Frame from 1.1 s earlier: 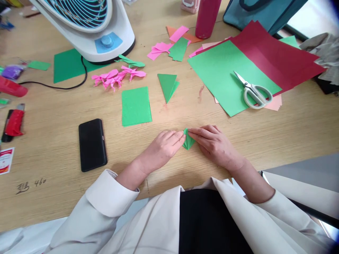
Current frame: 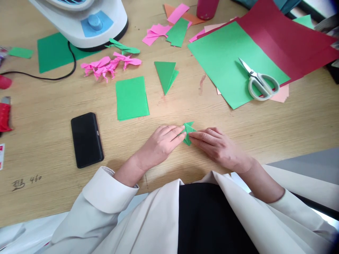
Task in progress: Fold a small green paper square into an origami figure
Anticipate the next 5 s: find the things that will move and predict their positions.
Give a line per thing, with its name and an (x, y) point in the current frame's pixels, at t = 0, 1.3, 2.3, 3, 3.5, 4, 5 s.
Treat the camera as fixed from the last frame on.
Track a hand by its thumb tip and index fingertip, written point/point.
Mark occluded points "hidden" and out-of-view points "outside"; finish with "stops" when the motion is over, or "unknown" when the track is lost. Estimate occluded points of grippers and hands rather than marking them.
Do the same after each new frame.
left hand: (179, 140)/(187, 135) (176, 139)/(188, 130) (182, 150)/(188, 130) (182, 153)/(181, 128) (181, 131)/(181, 123) (191, 120)/(183, 125) (182, 117)/(175, 125)
right hand: (201, 147)/(187, 141) (198, 150)/(184, 143) (197, 151)/(185, 142) (195, 150)/(185, 142) (196, 152)/(184, 142) (210, 131)/(210, 117) (183, 124)/(189, 124)

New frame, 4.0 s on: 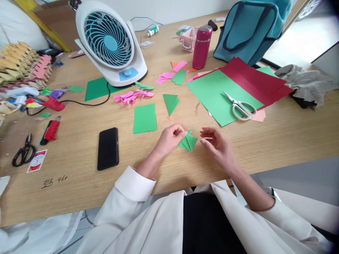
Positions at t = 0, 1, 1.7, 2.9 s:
small green origami paper: (189, 142) (184, 140) (189, 139) (188, 134)
right hand: (202, 140)/(202, 131) (181, 135)/(187, 136) (186, 126)/(189, 132) (188, 123)/(191, 129)

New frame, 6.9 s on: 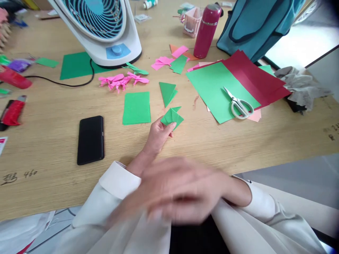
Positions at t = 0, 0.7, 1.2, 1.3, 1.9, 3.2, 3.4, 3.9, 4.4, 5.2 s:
small green origami paper: (173, 119) (177, 120) (178, 119) (178, 119) (177, 115) (168, 124) (167, 122) (169, 123) (172, 124) (174, 122)
left hand: (177, 123)/(173, 123) (181, 127)/(176, 128) (183, 128)/(175, 130) (182, 127)/(174, 131) (180, 125)/(171, 131) (164, 115)/(160, 124) (163, 113)/(159, 122) (170, 117)/(163, 125) (174, 121)/(166, 127) (170, 117)/(166, 121)

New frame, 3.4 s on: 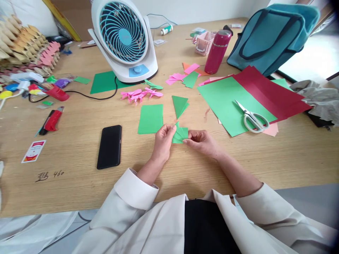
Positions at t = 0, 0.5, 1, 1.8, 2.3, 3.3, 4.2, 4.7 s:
small green origami paper: (180, 134) (182, 135) (185, 136) (187, 134) (185, 139) (185, 143) (192, 153) (191, 150)
left hand: (177, 126)/(173, 133) (184, 130)/(176, 136) (187, 133)/(179, 138) (184, 129)/(179, 133) (185, 132)/(186, 134) (184, 138)/(186, 135) (190, 152)/(192, 151) (187, 159)/(194, 152)
right hand: (183, 142)/(191, 145) (188, 135)/(194, 139) (188, 134)/(192, 137) (197, 126)/(194, 134) (188, 139)/(185, 134) (188, 139)/(188, 135) (198, 149)/(194, 151) (201, 161)/(194, 157)

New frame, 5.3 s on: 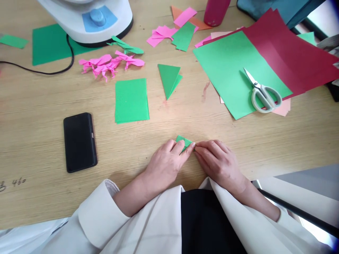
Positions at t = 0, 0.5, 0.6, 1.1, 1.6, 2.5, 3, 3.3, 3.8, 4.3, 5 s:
left hand: (180, 155)/(193, 143) (183, 152)/(188, 149) (186, 149)/(189, 148) (188, 145)/(186, 147) (186, 144)/(185, 147) (186, 144)/(185, 146) (185, 144)/(185, 145) (180, 148)/(187, 144) (180, 157)/(188, 145) (178, 158)/(189, 146) (183, 153)/(188, 147)
right hand: (200, 155)/(194, 152) (198, 151)/(195, 151) (198, 151)/(195, 150) (198, 147)/(196, 149) (196, 144)/(196, 147) (197, 143)/(197, 145) (200, 154)/(191, 146) (200, 153)/(191, 147) (201, 155)/(191, 145) (203, 155)/(193, 143) (198, 159)/(195, 144)

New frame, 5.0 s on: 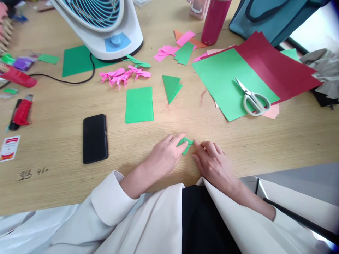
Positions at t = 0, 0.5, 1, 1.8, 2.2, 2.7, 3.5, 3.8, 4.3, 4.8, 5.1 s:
small green origami paper: (186, 145) (182, 146) (182, 121) (184, 122) stops
left hand: (182, 149)/(187, 144) (190, 140)/(188, 135) (185, 111)/(179, 113) (184, 111)/(178, 120) (185, 114)/(178, 120) (183, 111)/(179, 117) (183, 115)/(185, 113) (185, 116)/(184, 116) (184, 114)/(183, 115) stops
right hand: (196, 155)/(193, 141) (203, 141)/(196, 134) (179, 117)/(182, 121) (182, 120)/(185, 124) (181, 121)/(184, 124) (182, 120)/(184, 123) (183, 116)/(183, 121) stops

